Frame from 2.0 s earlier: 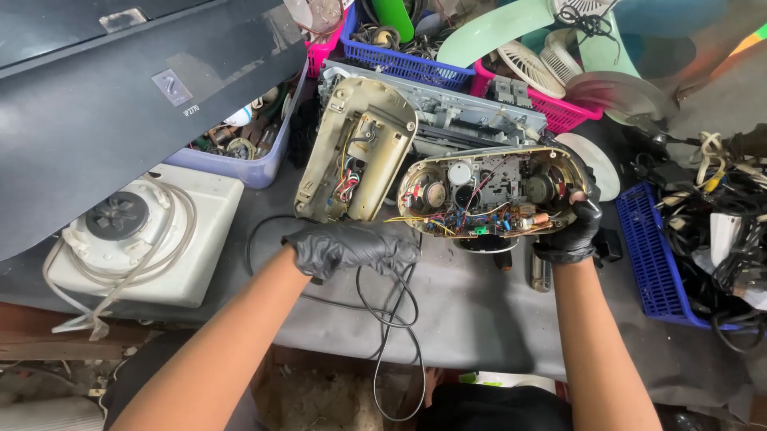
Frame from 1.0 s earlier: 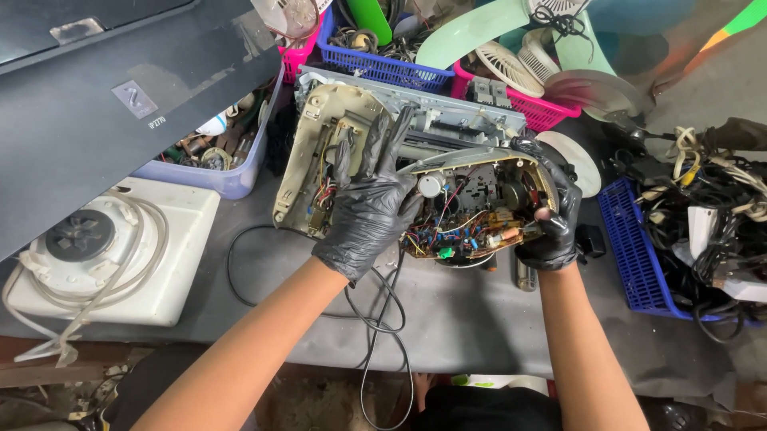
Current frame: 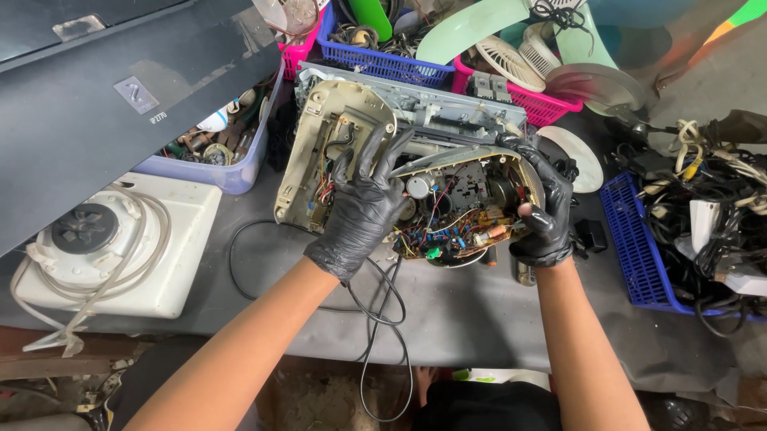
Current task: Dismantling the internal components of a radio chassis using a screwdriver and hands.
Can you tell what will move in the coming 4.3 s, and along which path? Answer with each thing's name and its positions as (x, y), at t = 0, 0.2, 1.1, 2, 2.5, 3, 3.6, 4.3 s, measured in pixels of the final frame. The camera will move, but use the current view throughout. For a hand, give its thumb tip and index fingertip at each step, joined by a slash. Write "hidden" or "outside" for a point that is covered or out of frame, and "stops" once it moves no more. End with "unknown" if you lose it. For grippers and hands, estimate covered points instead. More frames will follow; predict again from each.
radio front chassis with speakers and circuit board: (461, 204) (464, 203) (452, 208) (483, 219) stops
left hand: (409, 187)/(408, 172) (409, 183)/(412, 156) (424, 184)/(419, 159) (513, 214)/(494, 191) (630, 237)/(587, 192) (607, 268)/(603, 249) (576, 268)/(581, 245) (579, 247)/(576, 209)
right hand: (514, 209)/(502, 148) (518, 195)/(509, 145) (501, 160)/(496, 154) (552, 187)/(555, 173) (607, 236)/(607, 231) (604, 256)/(607, 249) (586, 254)/(582, 255) (584, 228)/(593, 215)

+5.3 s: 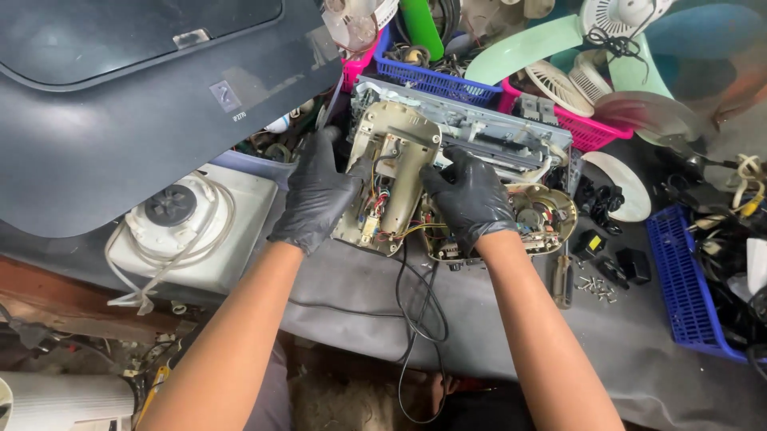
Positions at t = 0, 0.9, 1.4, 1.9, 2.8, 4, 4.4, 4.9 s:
radio front chassis with speakers and circuit board: (515, 225) (489, 223) (496, 225) (473, 226) (450, 220) (439, 230) stops
beige radio rear casing: (386, 177) (414, 161) (458, 141) (511, 136) (503, 130) (488, 165) (477, 167) (473, 165)
left hand: (368, 154)/(340, 128) (408, 147)/(386, 143) (464, 130)/(427, 110) (525, 130)/(490, 96) (513, 130)/(497, 84) (478, 152)/(472, 103) (439, 169)/(395, 106) (429, 186)/(404, 143)
right hand: (420, 168)/(440, 157) (494, 170)/(502, 155) (555, 216)/(547, 210) (532, 242)/(524, 239) (511, 219)/(515, 222) (504, 219)/(506, 221) (500, 216)/(502, 219) (498, 215)/(500, 216)

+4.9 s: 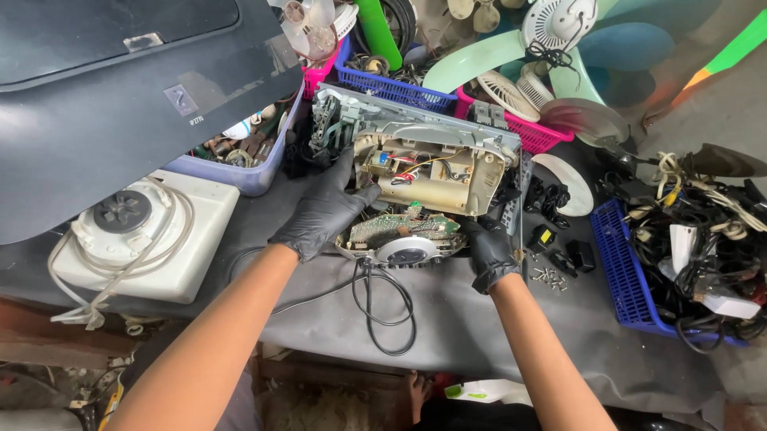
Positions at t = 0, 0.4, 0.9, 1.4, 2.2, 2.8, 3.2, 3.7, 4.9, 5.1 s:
radio front chassis with speakers and circuit board: (401, 235) (402, 231) (402, 230) (385, 228) (383, 230) (386, 222) (373, 217) (368, 208) (364, 210) (366, 221)
beige radio rear casing: (431, 170) (434, 170) (434, 168) (432, 173) (431, 173) (439, 177) (435, 178) (442, 199) (450, 214) (450, 213)
left hand: (390, 190)/(364, 150) (380, 235)/(349, 180) (357, 241)/(352, 199) (342, 186)/(336, 171) (359, 185)/(331, 179) (348, 164)/(347, 155) (375, 136)/(370, 134) (369, 126)/(362, 130) (360, 140)/(349, 131) (365, 139)/(356, 132)
right hand: (457, 217)/(460, 218) (453, 225)/(471, 210) (480, 184)/(493, 183) (476, 196)/(481, 197) (470, 206)/(481, 206) (470, 227)/(480, 217) (430, 232)/(446, 218) (449, 250)/(466, 221) (487, 238)/(495, 216) (486, 241)/(489, 215)

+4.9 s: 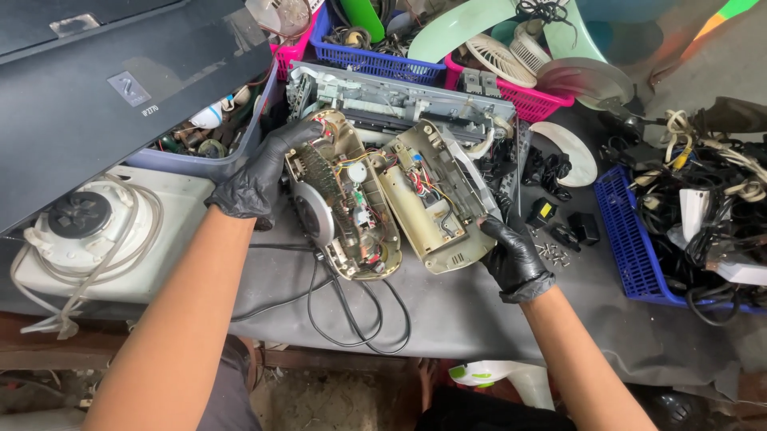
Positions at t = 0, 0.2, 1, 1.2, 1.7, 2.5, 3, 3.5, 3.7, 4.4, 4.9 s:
radio front chassis with speakers and circuit board: (344, 198) (347, 209) (362, 199) (359, 187) (362, 190) (366, 183) stops
beige radio rear casing: (436, 196) (436, 195) (449, 194) (450, 190) (447, 187) (444, 181) stops
black and orange screwdriver: (479, 238) (479, 238) (479, 238) (479, 238) (479, 238) (479, 238) (487, 228) (557, 172) (513, 171) (392, 197) (413, 178)
left hand: (333, 123)/(322, 113) (338, 122)/(330, 114) (336, 119)/(329, 118) (323, 121)/(319, 131) (372, 143)/(343, 107) (380, 128)/(337, 102) (369, 125)/(331, 113) (363, 139)/(336, 123) (354, 150)/(326, 129) (354, 149)/(325, 123) (345, 155)/(332, 127)
right hand: (479, 219)/(487, 195) (478, 222)/(481, 194) (470, 236)/(474, 220) (461, 240)/(467, 218) (455, 225)/(472, 195) (490, 207)/(499, 184) (474, 228)/(477, 212) (559, 177)/(563, 159) (517, 170)/(532, 158) (384, 201)/(388, 194) (413, 174)/(420, 168)

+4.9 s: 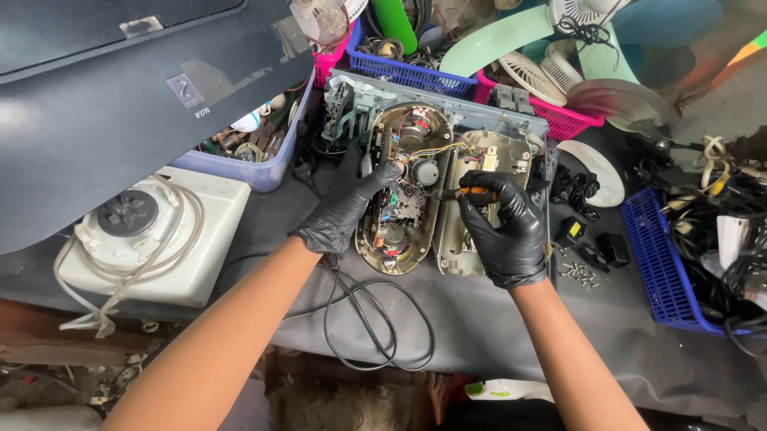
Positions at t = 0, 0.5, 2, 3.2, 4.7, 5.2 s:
black and orange screwdriver: (463, 193) (504, 171) (498, 167) (430, 184) stops
left hand: (387, 165)/(371, 137) (401, 152)/(369, 122) (395, 168)/(374, 125) (402, 171)/(374, 124) (371, 147)/(371, 124) (374, 153)/(365, 125)
right hand: (462, 189)/(470, 183) (508, 165)/(524, 165) (514, 156)/(539, 139) (433, 195)/(431, 163) (433, 194)/(433, 161) (433, 190)/(435, 156)

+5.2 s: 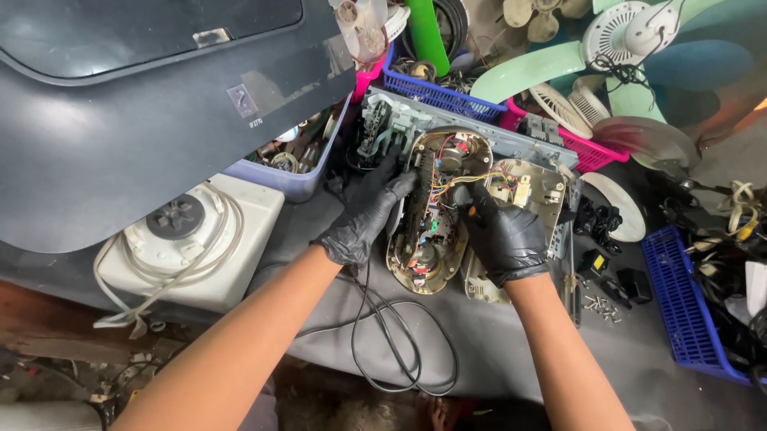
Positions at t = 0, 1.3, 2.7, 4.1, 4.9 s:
radio front chassis with speakers and circuit board: (434, 211) (435, 206) (435, 198) (441, 187) (441, 187)
beige radio rear casing: (520, 210) (520, 210) (520, 210) (527, 239) (523, 234)
black and orange screwdriver: (471, 211) (474, 204) (474, 205) (602, 237) (613, 228)
left hand: (417, 173)/(406, 144) (425, 183)/(415, 152) (419, 177)/(403, 133) (504, 272)/(519, 208) (509, 243)/(522, 212)
right hand: (468, 213)/(472, 180) (473, 208)/(475, 182) (470, 202)/(475, 179) (623, 218)/(615, 218) (631, 209)/(628, 208)

